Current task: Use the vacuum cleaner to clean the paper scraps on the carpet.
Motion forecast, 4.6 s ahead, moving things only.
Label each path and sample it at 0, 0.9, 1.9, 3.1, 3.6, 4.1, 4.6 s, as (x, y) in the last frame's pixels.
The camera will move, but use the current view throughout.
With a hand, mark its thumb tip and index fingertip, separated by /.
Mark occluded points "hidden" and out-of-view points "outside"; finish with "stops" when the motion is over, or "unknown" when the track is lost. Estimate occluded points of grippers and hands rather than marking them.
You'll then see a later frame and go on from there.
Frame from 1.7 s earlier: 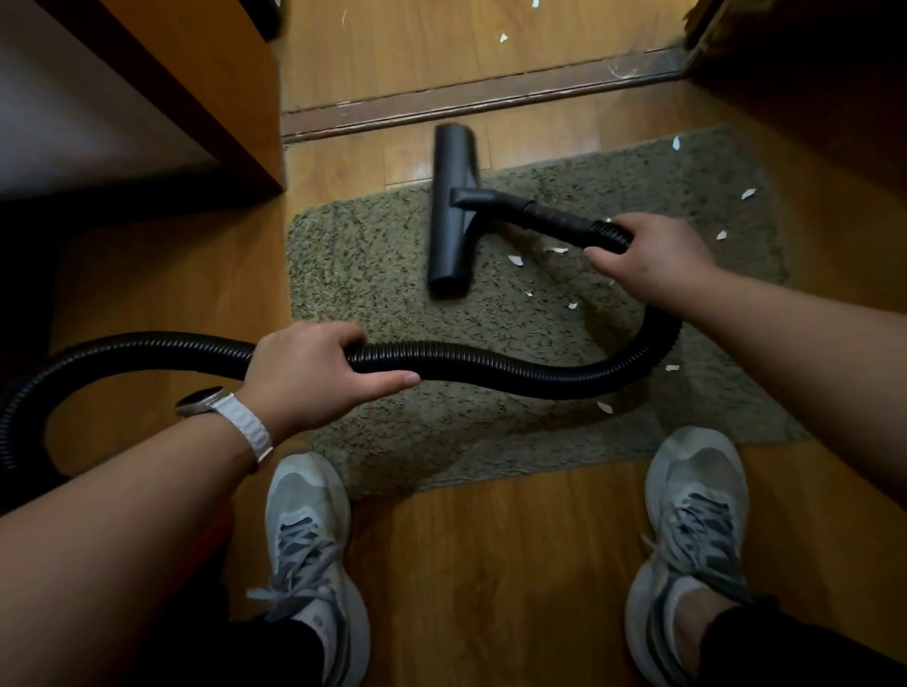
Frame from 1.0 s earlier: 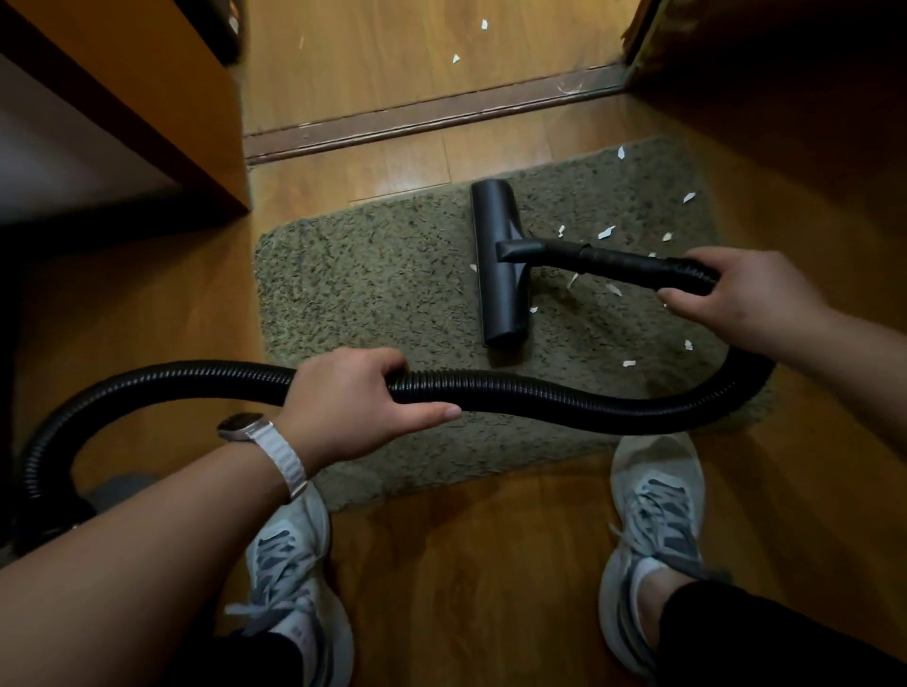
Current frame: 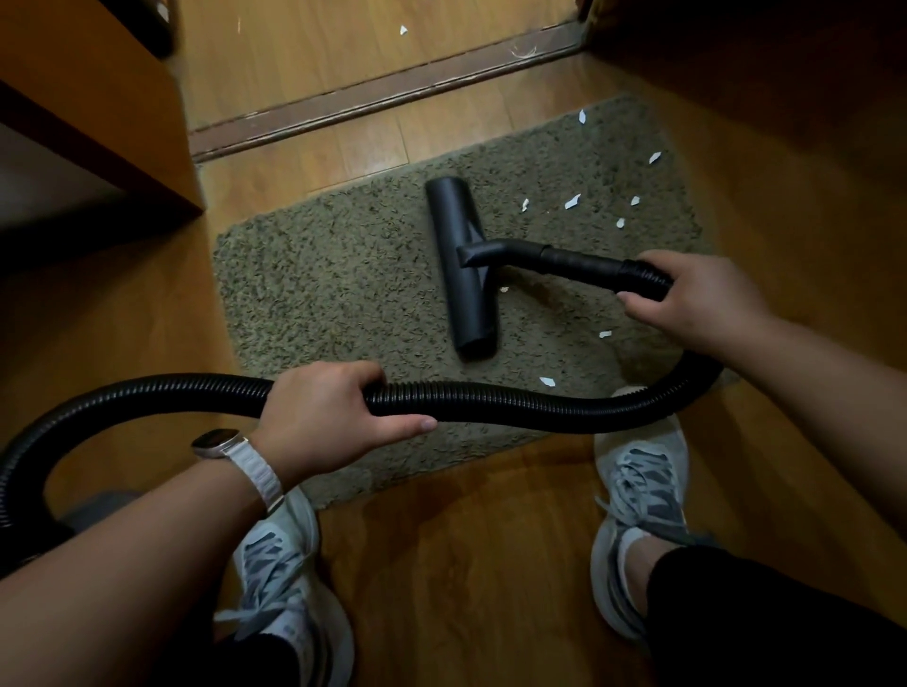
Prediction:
black vacuum hose with floor nozzle: (479, 255) (495, 265) (600, 256) (537, 322) (581, 360) (609, 274) (663, 300)
left hand: (434, 421)/(373, 403) (460, 434)/(395, 419) (514, 427)/(446, 422) (514, 448)/(449, 437) (540, 471)/(470, 449) (539, 465)/(472, 446) (555, 449)/(490, 432)
right hand: (621, 295)/(630, 277) (636, 308)/(645, 287) (710, 350)/(723, 338) (681, 376)/(684, 355) (740, 419)/(739, 384) (743, 363)/(748, 336) (787, 406)/(788, 390)

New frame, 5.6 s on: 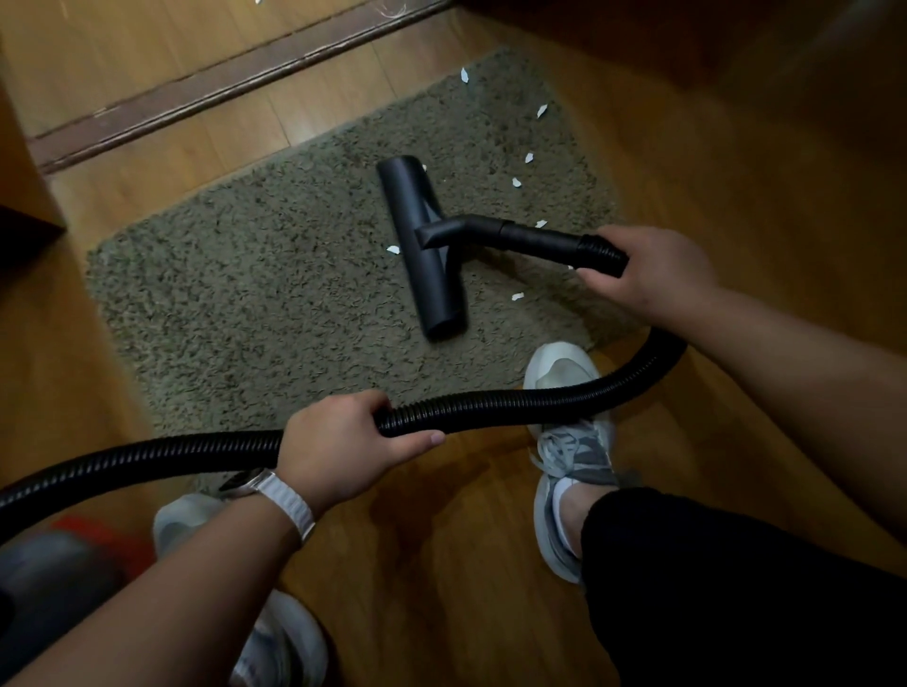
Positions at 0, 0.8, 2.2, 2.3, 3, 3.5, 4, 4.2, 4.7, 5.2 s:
black vacuum hose with floor nozzle: (439, 235) (412, 176) (541, 246) (566, 234) (568, 238) (528, 275) (595, 209) (586, 185) (536, 151) (576, 199)
left hand: (442, 430)/(385, 422) (432, 410)/(377, 416) (462, 419)/(409, 407) (469, 422)/(415, 410) (483, 424)/(427, 415) (484, 419)/(430, 408) (481, 412)/(424, 411) (477, 407)/(421, 407) (471, 391)/(418, 394) (476, 403)/(423, 399)
right hand: (580, 269)/(587, 251) (544, 215)/(555, 197) (686, 326)/(686, 305) (704, 334)/(707, 316) (687, 334)/(689, 327) (663, 357)/(666, 339) (698, 315)/(703, 311) (685, 285)/(691, 280) (637, 232)/(652, 223) (687, 296)/(694, 283)

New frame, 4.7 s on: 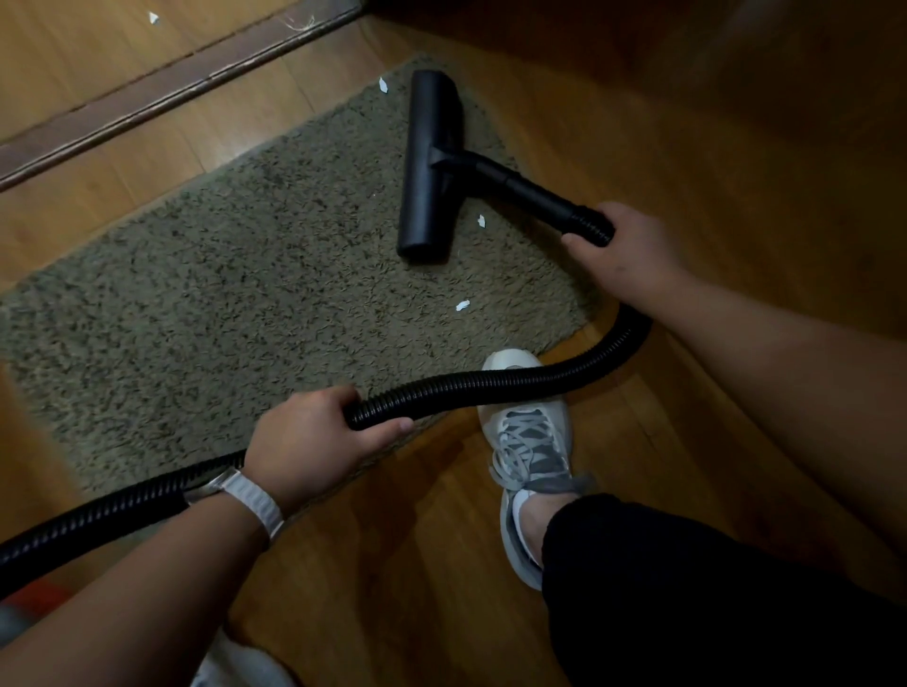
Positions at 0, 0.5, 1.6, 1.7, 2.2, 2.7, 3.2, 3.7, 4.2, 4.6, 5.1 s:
black vacuum hose with floor nozzle: (449, 162) (497, 208) (362, 88) (365, 85) (417, 148) (488, 200) (485, 200) (488, 206) (508, 242) (451, 265) (474, 281)
left hand: (410, 417)/(358, 424) (414, 430)/(364, 430) (345, 321)/(299, 345) (342, 317)/(292, 343) (368, 359)/(309, 366) (394, 408)/(342, 396) (391, 415)/(342, 405) (399, 418)/(354, 406) (439, 429)/(394, 409) (430, 403)/(377, 394) (443, 405)/(388, 399)
right hand: (565, 234)/(580, 222) (620, 294)/(626, 279) (492, 121)/(509, 109) (498, 121)/(516, 111) (558, 215)/(560, 205) (622, 290)/(622, 279) (599, 269)/(618, 277) (603, 285)/(619, 290) (647, 303)/(662, 279) (606, 279)/(607, 240) (641, 287)/(637, 240)

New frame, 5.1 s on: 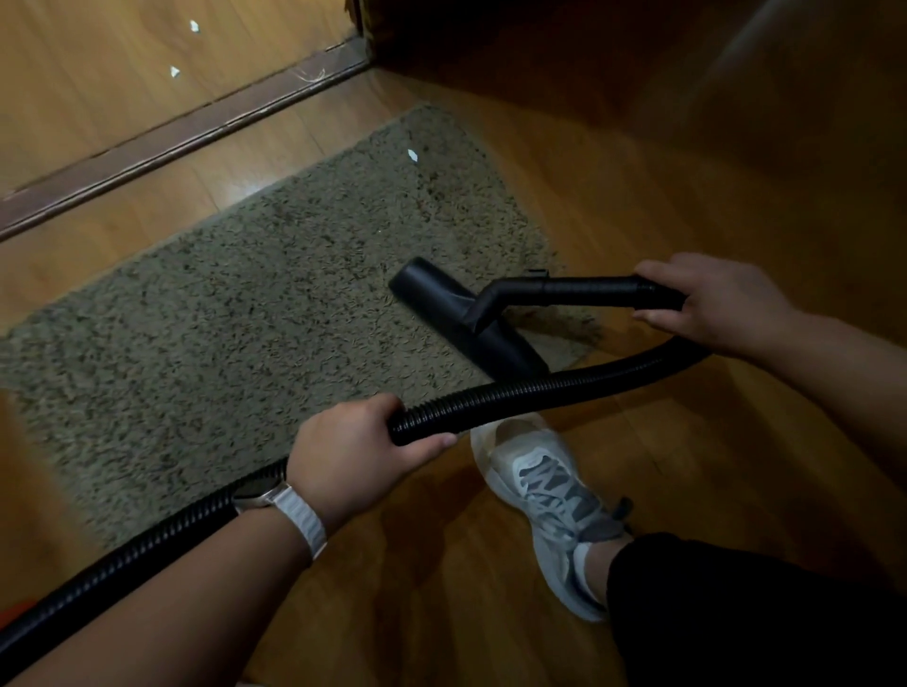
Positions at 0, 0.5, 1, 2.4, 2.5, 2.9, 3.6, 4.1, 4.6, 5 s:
black vacuum hose with floor nozzle: (482, 310) (468, 307) (462, 307) (479, 315) (491, 322) (481, 329) (465, 304) (459, 194) (421, 135) (396, 132)
left hand: (454, 433)/(399, 427) (448, 424)/(396, 411) (447, 421)/(393, 417) (455, 450)/(388, 450) (460, 471)/(396, 460) (466, 467)/(397, 448) (447, 447)/(382, 437) (390, 369)/(334, 375) (348, 312)/(300, 339) (346, 315)/(299, 338)
right hand: (642, 314)/(636, 269) (622, 299)/(612, 256) (625, 308)/(614, 262) (620, 345)/(627, 321) (632, 352)/(638, 335) (613, 376)/(620, 367) (590, 354)/(594, 342) (578, 268)/(589, 261) (522, 200)/(537, 197) (505, 191)/(519, 186)

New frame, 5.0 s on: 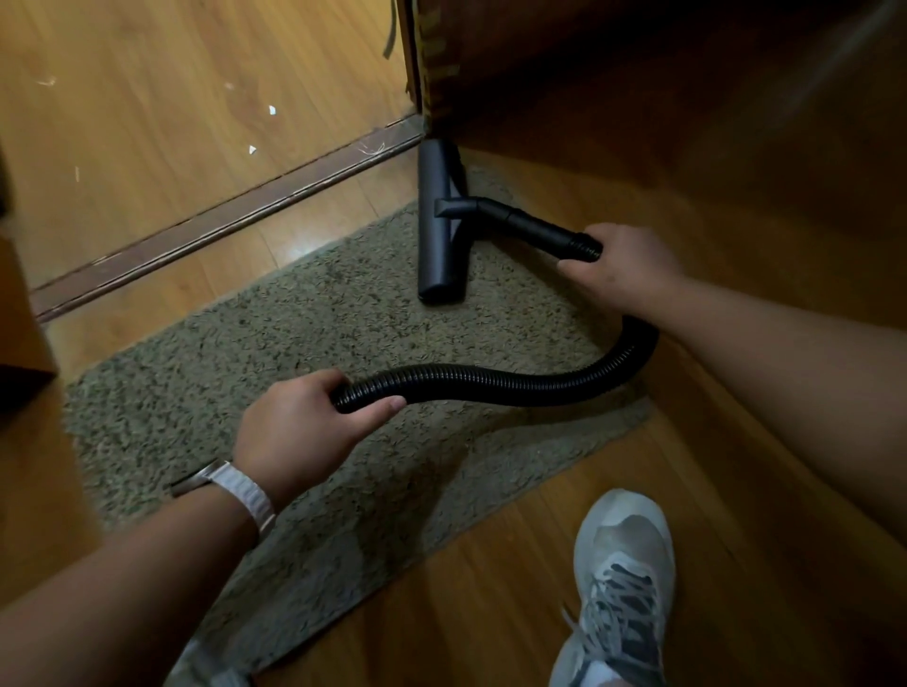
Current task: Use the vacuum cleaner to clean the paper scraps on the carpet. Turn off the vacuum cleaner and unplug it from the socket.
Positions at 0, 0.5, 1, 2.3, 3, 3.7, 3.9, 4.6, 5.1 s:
black vacuum hose with floor nozzle: (455, 210) (544, 194) (405, 262) (336, 400) outside stops
left hand: (401, 392)/(352, 412) (414, 406)/(367, 421) (402, 439)/(349, 446) (294, 574)/(268, 544) outside outside outside outside unknown
right hand: (561, 261)/(574, 255) (634, 273)/(647, 276) (526, 303)/(537, 291) (477, 427)/(487, 405) outside outside outside outside unknown

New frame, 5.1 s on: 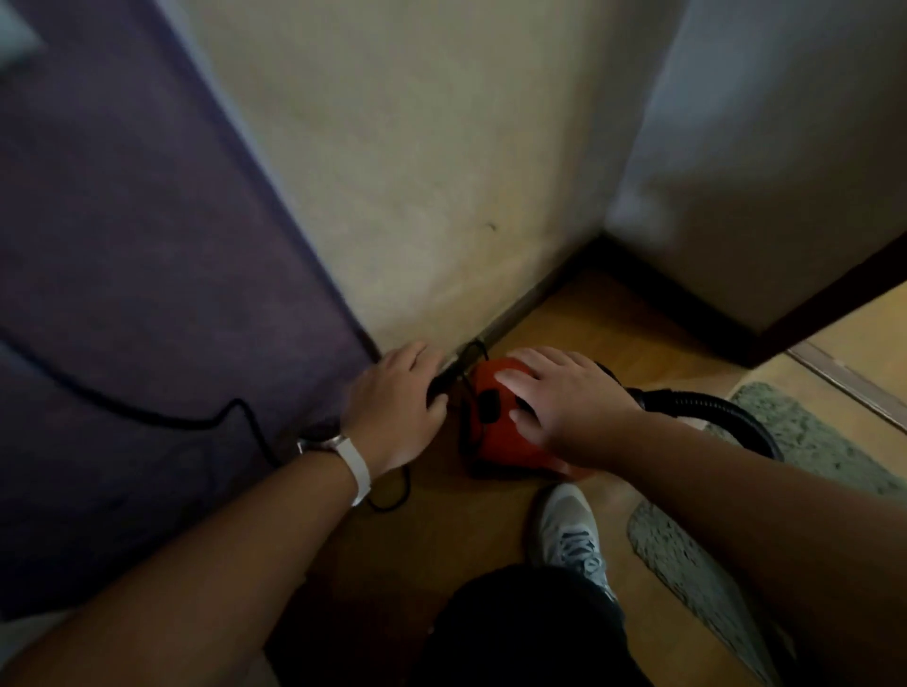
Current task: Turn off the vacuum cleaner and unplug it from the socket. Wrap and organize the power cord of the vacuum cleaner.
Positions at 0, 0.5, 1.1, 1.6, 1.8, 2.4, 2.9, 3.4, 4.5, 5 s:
black power cord with plug: (238, 407) (238, 407) (234, 411) (106, 434) (254, 516) (396, 434) (338, 327) (307, 379) (362, 366) (292, 325)
left hand: (449, 387)/(445, 339) outside outside unknown
right hand: (504, 407)/(489, 364) (150, 435)/(151, 323) (72, 460)/(118, 449) (289, 492)/(329, 527) (311, 451)/(318, 472) (257, 415)/(268, 352) (294, 520)/(289, 498) (406, 415)/(410, 438) (456, 382)/(425, 336) (326, 483)/(322, 495)

